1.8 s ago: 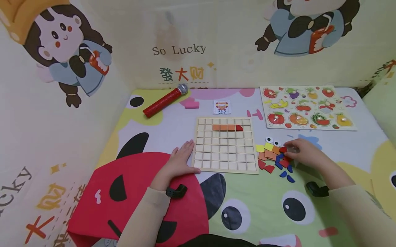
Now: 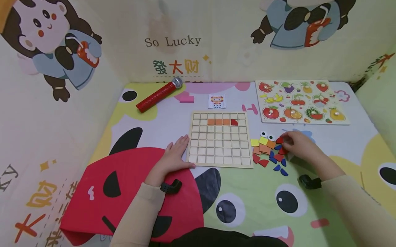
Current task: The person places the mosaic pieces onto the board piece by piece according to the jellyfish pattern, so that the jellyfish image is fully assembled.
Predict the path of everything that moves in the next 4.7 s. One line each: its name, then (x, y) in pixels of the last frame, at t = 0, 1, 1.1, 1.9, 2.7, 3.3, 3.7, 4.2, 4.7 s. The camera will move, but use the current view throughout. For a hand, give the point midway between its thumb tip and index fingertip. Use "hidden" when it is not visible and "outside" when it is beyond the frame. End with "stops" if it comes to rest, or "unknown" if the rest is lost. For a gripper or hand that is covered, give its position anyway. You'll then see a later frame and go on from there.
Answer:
red quarter-circle tile: (280, 141) (235, 121) (228, 121) (205, 123) stops
right hand: (283, 142) (237, 123) (230, 122) (207, 122) (206, 123) (206, 122) (231, 114) (273, 129) (271, 140)

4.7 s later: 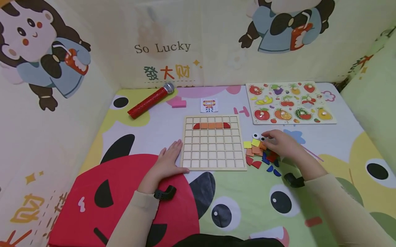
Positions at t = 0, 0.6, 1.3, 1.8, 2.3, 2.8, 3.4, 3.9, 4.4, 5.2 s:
yellow square tile: (256, 143) (255, 142) (255, 142) (253, 138) (237, 130) (226, 131) stops
right hand: (263, 141) (259, 144) (259, 146) (256, 141) (239, 132) (228, 133) (229, 133) (229, 132) (251, 125) (233, 138)

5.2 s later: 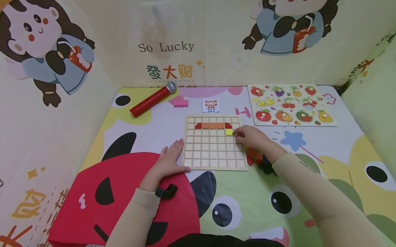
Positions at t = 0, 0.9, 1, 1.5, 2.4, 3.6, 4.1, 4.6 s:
red quarter-circle tile: hidden (276, 153) (276, 153) (276, 152) (261, 141) (230, 139) stops
right hand: (234, 138) (270, 141) (275, 146) (277, 154) (261, 143) (230, 140) (229, 140) (235, 140)

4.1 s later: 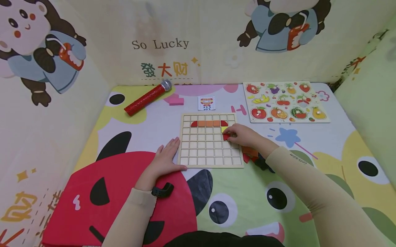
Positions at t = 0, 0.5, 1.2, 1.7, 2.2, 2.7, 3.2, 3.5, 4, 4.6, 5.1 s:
orange square tile: (261, 143) (261, 143) (261, 143) (261, 143) (261, 142) (261, 142) (261, 142) (261, 142) (260, 139) (239, 133) (219, 134)
right hand: (225, 138) (231, 138) (234, 136) (259, 136) (263, 141) (262, 144) (264, 144) (265, 144) (264, 142) (241, 135) (221, 136)

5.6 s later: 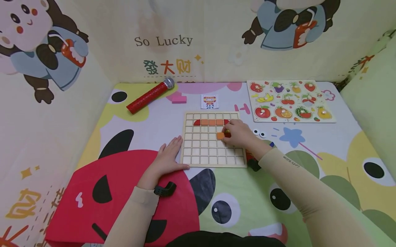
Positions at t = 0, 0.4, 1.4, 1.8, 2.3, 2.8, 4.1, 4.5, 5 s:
orange square tile: (252, 147) (252, 147) (252, 147) (252, 147) (252, 147) (252, 146) (213, 135) stops
right hand: (222, 138) (223, 137) (260, 139) (256, 146) (255, 150) (255, 149) (214, 135) (215, 137) (214, 138)

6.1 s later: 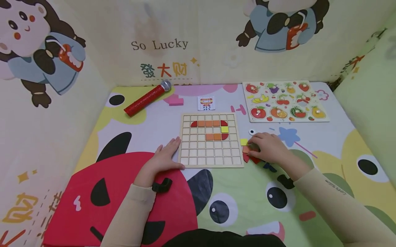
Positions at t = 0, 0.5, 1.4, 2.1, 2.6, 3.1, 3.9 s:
orange square tile: hidden (254, 151) (255, 149) (230, 138) (204, 134) (201, 135) (201, 136)
right hand: (250, 151) (258, 154) (260, 151) (232, 140) (205, 136) stops

